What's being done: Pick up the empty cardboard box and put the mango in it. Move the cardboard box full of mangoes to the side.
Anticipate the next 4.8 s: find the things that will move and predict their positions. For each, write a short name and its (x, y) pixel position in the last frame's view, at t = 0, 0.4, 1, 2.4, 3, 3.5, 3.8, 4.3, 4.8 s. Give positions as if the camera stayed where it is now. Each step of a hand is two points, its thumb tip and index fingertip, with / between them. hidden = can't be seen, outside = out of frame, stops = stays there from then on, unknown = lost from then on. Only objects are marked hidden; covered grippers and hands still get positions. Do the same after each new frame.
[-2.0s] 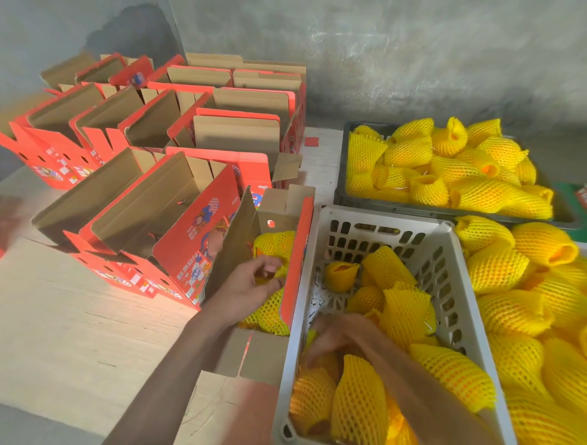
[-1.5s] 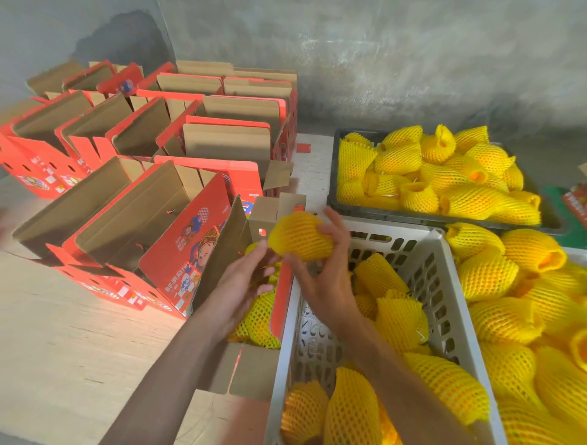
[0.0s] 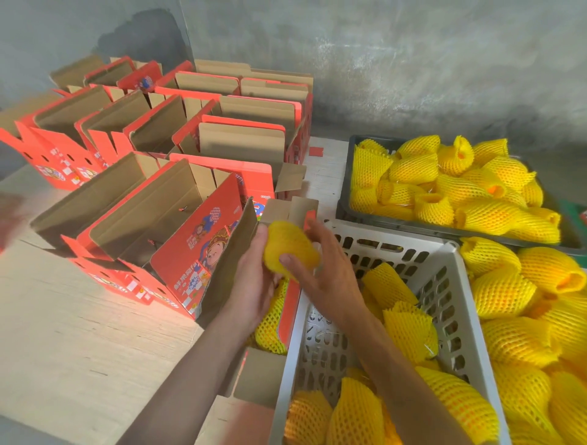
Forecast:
red cardboard fruit box: (266, 303) (267, 298) (262, 299) outside outside outside outside stops
mango in yellow foam net: (266, 273) (266, 273) (266, 273) (266, 273) (266, 273) (266, 273) (266, 273) outside outside
mango in yellow foam net: (290, 248) (267, 240) outside outside outside outside outside outside outside
left hand: (264, 229)/(287, 234) (241, 221)/(256, 218) (243, 259)/(227, 236) outside outside outside outside outside outside
right hand: (285, 255)/(308, 219) (280, 274)/(300, 239) (294, 271)/(296, 279) outside outside outside outside outside outside

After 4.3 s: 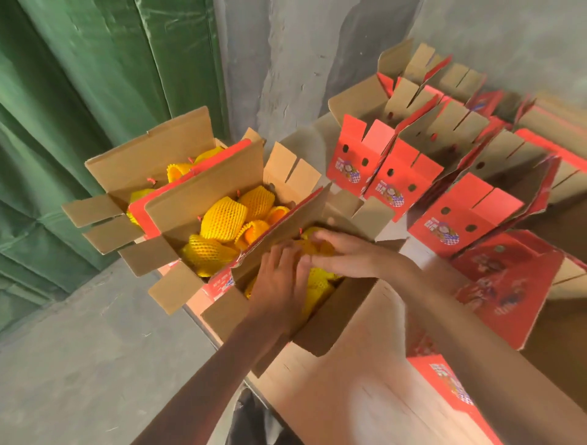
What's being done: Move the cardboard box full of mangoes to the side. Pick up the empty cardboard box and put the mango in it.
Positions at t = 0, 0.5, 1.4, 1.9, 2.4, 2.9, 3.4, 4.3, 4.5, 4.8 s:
red cardboard fruit box: (514, 330) (514, 330) (514, 330) (528, 350) (532, 365) outside outside outside outside outside
mango in yellow foam net: (316, 280) (320, 254) (298, 256) (298, 256) hidden hidden hidden hidden hidden hidden
mango in yellow foam net: (316, 241) (336, 235) (358, 244) (352, 260) hidden hidden hidden hidden hidden hidden
left hand: (306, 259)/(301, 247) (324, 274)/(310, 231) (360, 270)/(369, 251) (531, 354)/(486, 317) (532, 408)/(508, 373) outside outside outside outside outside
right hand: (303, 252)/(307, 237) (339, 259)/(341, 220) (377, 249)/(367, 244) (543, 345)/(577, 341) (569, 394)/(577, 360) outside outside outside outside outside

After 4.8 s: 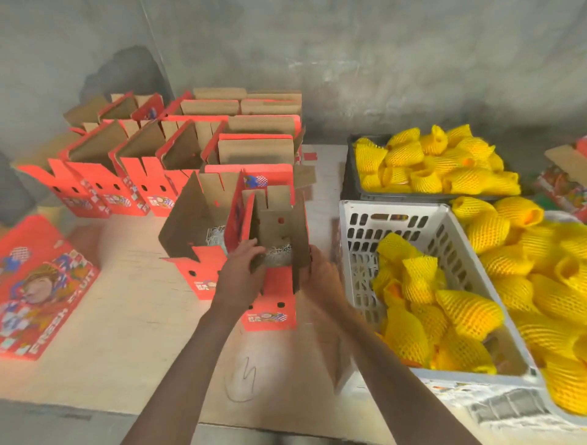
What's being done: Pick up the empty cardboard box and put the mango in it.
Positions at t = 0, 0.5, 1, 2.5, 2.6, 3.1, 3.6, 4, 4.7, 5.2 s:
red cardboard fruit box: (273, 261) (294, 268) (299, 278) (310, 269) stops
mango in yellow foam net: (419, 279) (419, 279) (420, 292) (382, 228) (381, 225) (370, 222) (373, 218) (354, 222) (356, 216) (316, 262)
mango in yellow foam net: hidden hidden hidden hidden hidden hidden hidden (425, 265) (425, 265) (403, 275)
left hand: (262, 269)/(266, 252) (319, 251)/(308, 262) (328, 284)/(326, 293) (375, 240)/(367, 217) (375, 238)/(362, 212) (375, 233)/(359, 208) (366, 233)/(352, 208) (330, 232)/(336, 222) (345, 221)/(334, 213) (302, 270)/(312, 236)
right hand: (308, 264)/(303, 250) (346, 238)/(346, 252) (401, 302)/(401, 270) (377, 222)/(377, 206) (380, 221)/(380, 204) (375, 230)/(371, 222) (375, 236)/(375, 232) (360, 244)/(363, 227) (358, 240)/(357, 239) (395, 280)/(404, 257)

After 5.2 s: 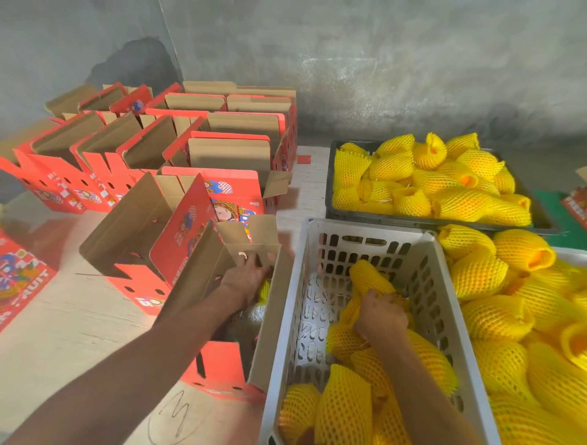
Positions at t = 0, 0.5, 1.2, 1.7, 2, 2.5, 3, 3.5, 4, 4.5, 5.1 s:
mango in yellow foam net: (262, 291) (244, 294) stops
mango in yellow foam net: (369, 314) (319, 258) (269, 277) (272, 291) stops
mango in yellow foam net: (370, 278) (370, 278) (369, 279) (327, 259) (269, 273) (250, 283) (230, 337) (201, 360) stops
mango in yellow foam net: (345, 340) (345, 340) (345, 340) (345, 340) (345, 340) (345, 340) (324, 343) (254, 288) (248, 320) (255, 334) (255, 334)
mango in yellow foam net: hidden hidden hidden hidden (358, 312) (358, 312) (358, 312) (358, 312) (354, 313) (229, 274) (253, 354)
left hand: (253, 295)/(270, 255) (298, 243)/(303, 252) (286, 272)/(277, 283) (271, 270)/(277, 278) (277, 290)/(255, 263) (256, 297)/(241, 265) (259, 309)/(272, 296) (274, 290)/(234, 264) (253, 289)/(270, 295) (211, 285)/(231, 272) (269, 318)/(262, 325)
right hand: (360, 319)/(376, 290) (302, 274)/(328, 229) (365, 303)/(375, 269) (333, 252)/(326, 259) (280, 281)/(273, 263) (284, 288)/(282, 300) (318, 358)/(329, 330) (317, 256)/(301, 249) (343, 322)/(361, 296) (317, 256)/(308, 249) (320, 348)/(331, 338)

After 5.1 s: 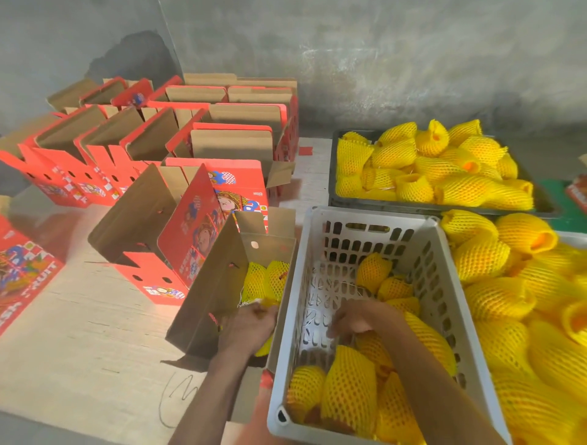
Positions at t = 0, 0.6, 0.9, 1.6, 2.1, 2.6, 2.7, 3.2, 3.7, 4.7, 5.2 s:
mango in yellow foam net: (260, 338) (259, 346) (262, 354) (246, 333) (241, 323) hidden hidden hidden hidden hidden hidden
mango in yellow foam net: (305, 392) (310, 373) (321, 353) (321, 353) (321, 353) (321, 353) (321, 353) (321, 354) (301, 227) (264, 252) (264, 252)
mango in yellow foam net: (374, 349) (350, 296) (336, 265) (331, 270) (331, 270) (331, 270) (331, 270) (331, 270) (331, 270) (340, 284) (251, 277)
mango in yellow foam net: hidden hidden hidden hidden (354, 301) (260, 273) (249, 283) (244, 288) (265, 265) (265, 265) hidden
left hand: (275, 303)/(268, 311) (259, 290)/(264, 313) (250, 280)/(259, 287) (253, 308)/(253, 296) (254, 340)/(251, 315) (225, 270)/(254, 265) (232, 279)/(256, 272) (238, 302)/(254, 293) (233, 268)/(256, 263) (241, 286)/(255, 283) (223, 266)/(248, 262)
right hand: (325, 332)/(335, 324) (296, 379)/(302, 357) (322, 256)/(347, 251) (324, 306)/(324, 284) (347, 314)/(357, 282) (339, 219)/(324, 232) (350, 237)/(343, 246) (312, 371)/(308, 336) (346, 216)/(320, 235) (332, 293)/(352, 273) (359, 238)/(350, 250)

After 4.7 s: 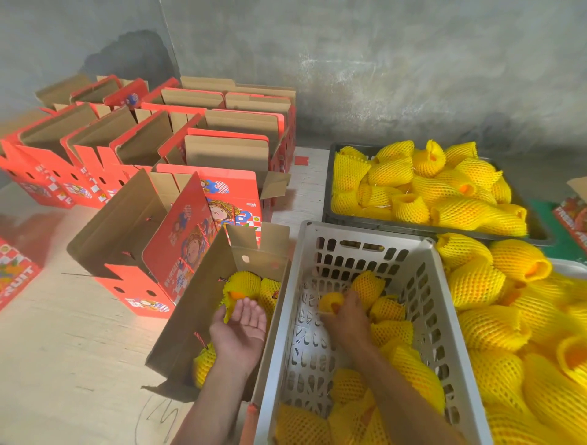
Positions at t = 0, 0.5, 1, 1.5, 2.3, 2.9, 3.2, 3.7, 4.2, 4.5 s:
mango in yellow foam net: (332, 305) (241, 297) (232, 286) (245, 288) (245, 288) hidden hidden hidden hidden hidden
mango in yellow foam net: (387, 310) (387, 310) (393, 311) (390, 310) (237, 313) (263, 289) stops
mango in yellow foam net: (392, 332) (392, 332) (392, 332) (392, 332) (393, 329) (393, 328) (351, 271) (229, 320) (258, 328) (258, 328)
mango in yellow foam net: (368, 288) (368, 288) (368, 288) (368, 288) (370, 297) (368, 302) (368, 302) (355, 302) (348, 286) (238, 261)
left hand: (229, 303)/(245, 301) (212, 284)/(238, 278) (227, 285)/(259, 297) (220, 289)/(255, 291) (218, 296)/(232, 291) (236, 302)/(246, 302) (218, 293)/(242, 289) (203, 306)/(225, 299) (199, 303)/(224, 298) (193, 289)/(222, 280)
right hand: (323, 312)/(344, 291) (354, 258)/(344, 269) (364, 311)/(393, 288) (373, 313)/(389, 295) (353, 295)/(366, 283) (370, 332)/(384, 322) (347, 254)/(356, 247) (340, 302)/(352, 279) (344, 270)/(360, 277) (355, 240)/(325, 255)

